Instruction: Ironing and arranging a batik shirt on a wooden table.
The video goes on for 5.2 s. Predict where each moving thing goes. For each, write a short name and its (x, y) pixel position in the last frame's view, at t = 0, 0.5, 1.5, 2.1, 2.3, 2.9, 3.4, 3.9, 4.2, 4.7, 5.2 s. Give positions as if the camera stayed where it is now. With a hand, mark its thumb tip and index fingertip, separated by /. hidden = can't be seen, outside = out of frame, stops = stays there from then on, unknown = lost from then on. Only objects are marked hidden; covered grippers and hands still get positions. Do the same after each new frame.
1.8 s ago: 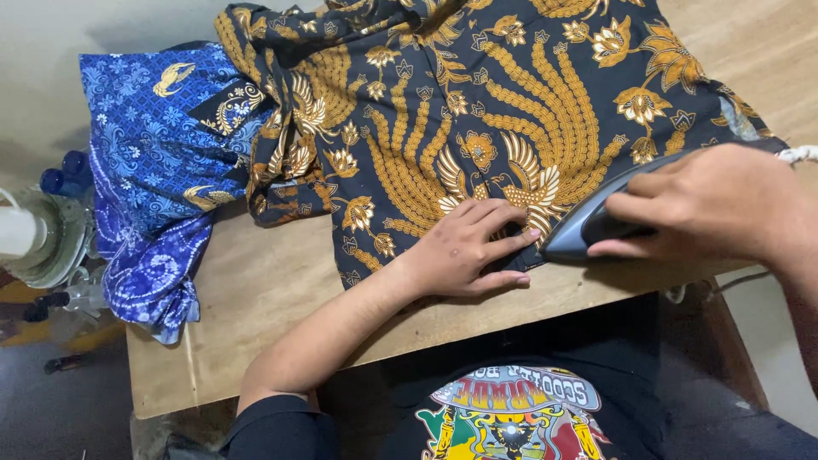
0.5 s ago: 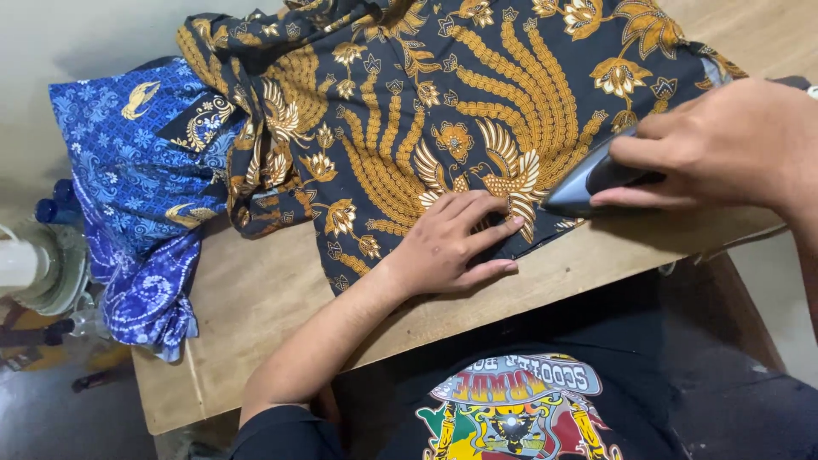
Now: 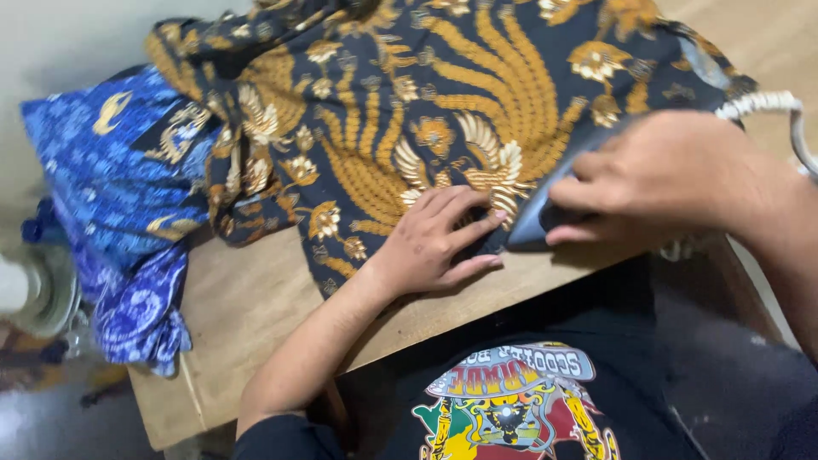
black and gray iron with white cord: (591, 189) (662, 106) (409, 254) (350, 264) (362, 273) (220, 211) (192, 201) (79, 267) (88, 278) (279, 272) (256, 276)
left hand: (500, 258)/(502, 212) (502, 252)/(503, 207) (415, 307)/(377, 269) (461, 334)/(425, 289) (471, 336)/(439, 313) (385, 210)/(368, 200) (387, 184)/(337, 160) (286, 193)/(210, 183) (289, 228)/(207, 229) (411, 327)/(333, 273) (375, 317)/(321, 282)
right hand: (558, 237)/(604, 199) (619, 101)/(680, 66) (399, 240)/(377, 193) (377, 270)/(354, 247) (374, 305)/(362, 282) (491, 278)/(491, 244) (621, 192)/(622, 182) (631, 59)/(608, 64) (464, 180)/(458, 176) (369, 348)/(361, 346) (459, 341)/(431, 326)

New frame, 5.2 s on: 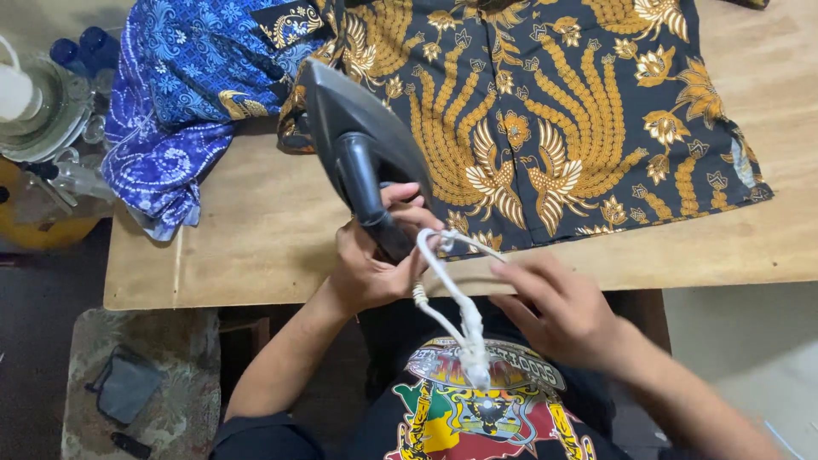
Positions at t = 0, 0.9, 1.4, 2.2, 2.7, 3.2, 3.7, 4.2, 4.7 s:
black and gray iron with white cord: (364, 151) (365, 100) (430, 134) (429, 128) (389, 102) (386, 90) (389, 90) (425, 32) outside
left hand: (443, 238)/(416, 185) (428, 175)/(391, 122) (472, 199)/(445, 127) (462, 215)/(446, 196) (434, 150)/(426, 149) (438, 151)/(426, 144) (416, 168)/(399, 152) (434, 136)/(419, 118) (478, 7)/(476, 32)
right hand: (498, 293)/(490, 266) (574, 290)/(571, 288) (509, 183)/(512, 186) (452, 224)/(444, 201) (507, 290)/(487, 269) (476, 319)/(464, 309) (516, 200)/(517, 195) (501, 103)/(493, 87) (501, 139)/(491, 141)

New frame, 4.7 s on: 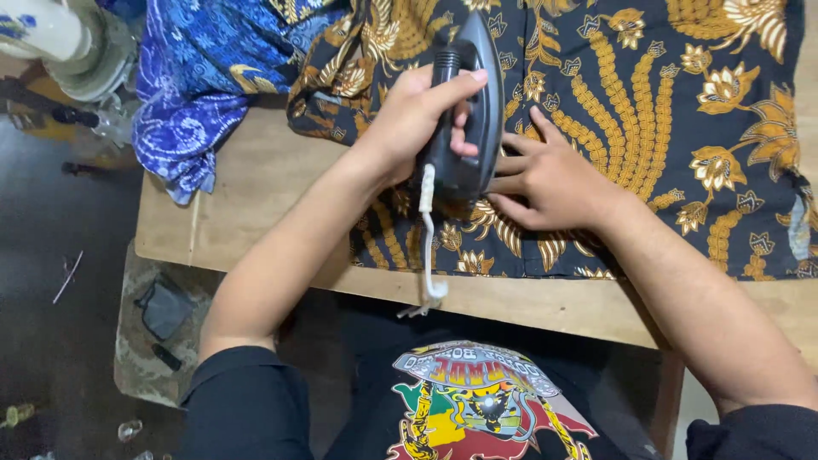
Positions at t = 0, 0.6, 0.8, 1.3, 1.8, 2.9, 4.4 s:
black and gray iron with white cord: (464, 112) (356, 155) (281, 168) (299, 187) (290, 164) stops
black and gold batik shirt: (529, 66) (529, 66) (529, 66) (529, 66) (551, 79) (538, 84) (561, 149)
left hand: (475, 77)/(475, 96) (326, 131)/(347, 129) (262, 153)/(279, 145) (318, 135)/(286, 113) (536, 77)/(531, 59) (470, 233)/(457, 237) (513, 231)/(500, 191)
right hand: (501, 198)/(491, 195) (583, 107)/(586, 80) (575, 108)/(584, 63) (566, 81)/(571, 60) (641, 93)/(638, 98) (629, 102)/(629, 104) (621, 170)/(620, 135)

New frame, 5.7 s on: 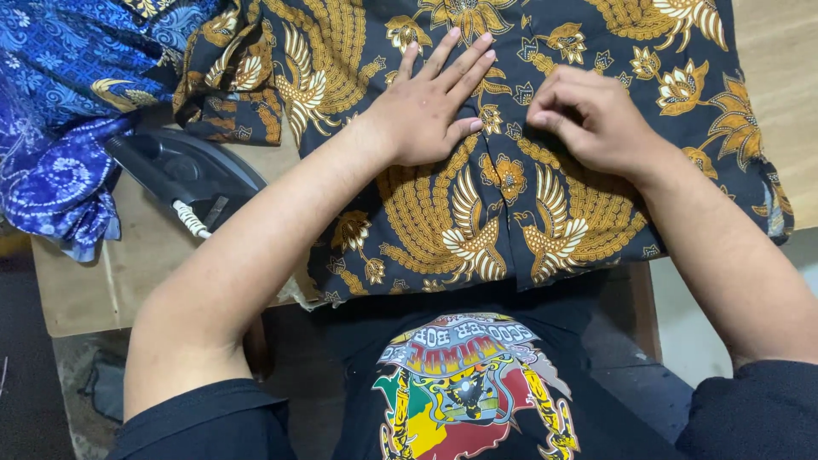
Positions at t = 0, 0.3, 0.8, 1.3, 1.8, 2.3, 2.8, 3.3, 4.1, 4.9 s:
black and gold batik shirt: (483, 100) (483, 100) (483, 100) (483, 100) (483, 100) (465, 97) (474, 107) stops
left hand: (481, 117)/(488, 56) (478, 115)/(488, 54) (444, 124)/(451, 118) (429, 135)/(439, 133) (421, 180)/(433, 175) (441, 131)/(440, 122) (436, 135)/(442, 123) (432, 255)/(437, 240) (448, 141)/(448, 139) (463, 146)/(448, 132)
right hand: (536, 118)/(533, 121) (521, 120)/(522, 120) (530, 103)/(531, 102) (532, 101)/(533, 101) (499, 128)/(495, 111) (469, 113)/(471, 114) (497, 67)/(501, 70) (489, 99)/(490, 103) stops

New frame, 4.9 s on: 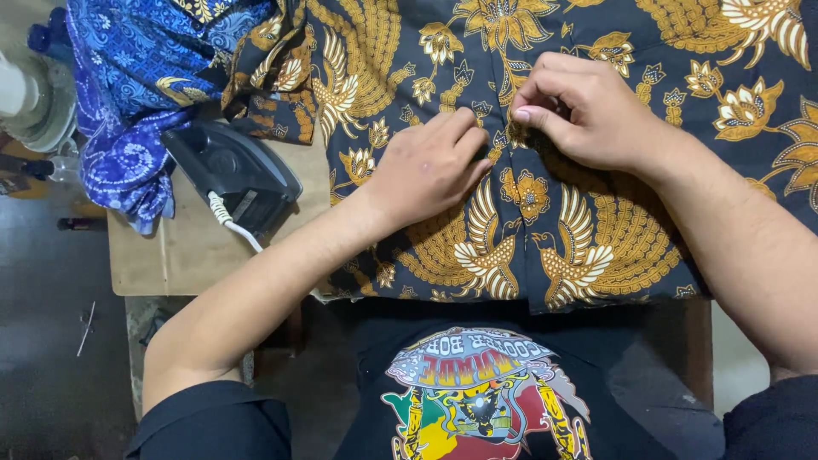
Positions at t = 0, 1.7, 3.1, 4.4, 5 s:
black and gold batik shirt: (507, 110) (493, 96) (496, 74) (496, 74) (486, 71)
left hand: (488, 154)/(473, 140) (694, 27)/outside (386, 137)/(337, 92) (366, 37)/outside outside
right hand: (523, 110)/(525, 113) outside (487, 132)/(482, 55) outside outside

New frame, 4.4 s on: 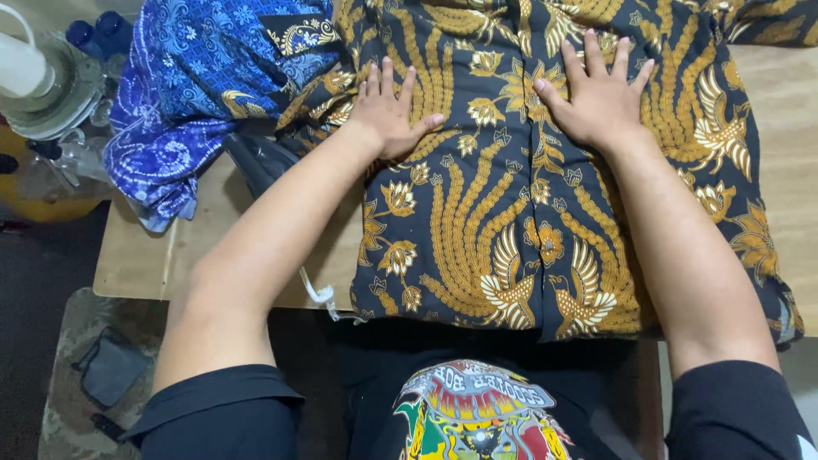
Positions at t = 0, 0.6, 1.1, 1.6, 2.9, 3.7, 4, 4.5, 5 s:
left hand: (443, 114)/(415, 68) (444, 30)/(433, 5) (445, 40)/(432, 8) (434, 46)/(431, 15) (461, 52)/(449, 26) (488, 148)/(471, 116) (449, 216)/(433, 177) (410, 214)/(402, 177) (409, 213)/(400, 174)
right hand: (539, 85)/(567, 44) (484, 30)/(479, 7) (487, 27)/outside (422, 166)/(416, 116) (452, 188)/(448, 134) (499, 148)/(494, 118) (492, 157)/(490, 123) (476, 200)/(472, 140) (460, 225)/(442, 177)

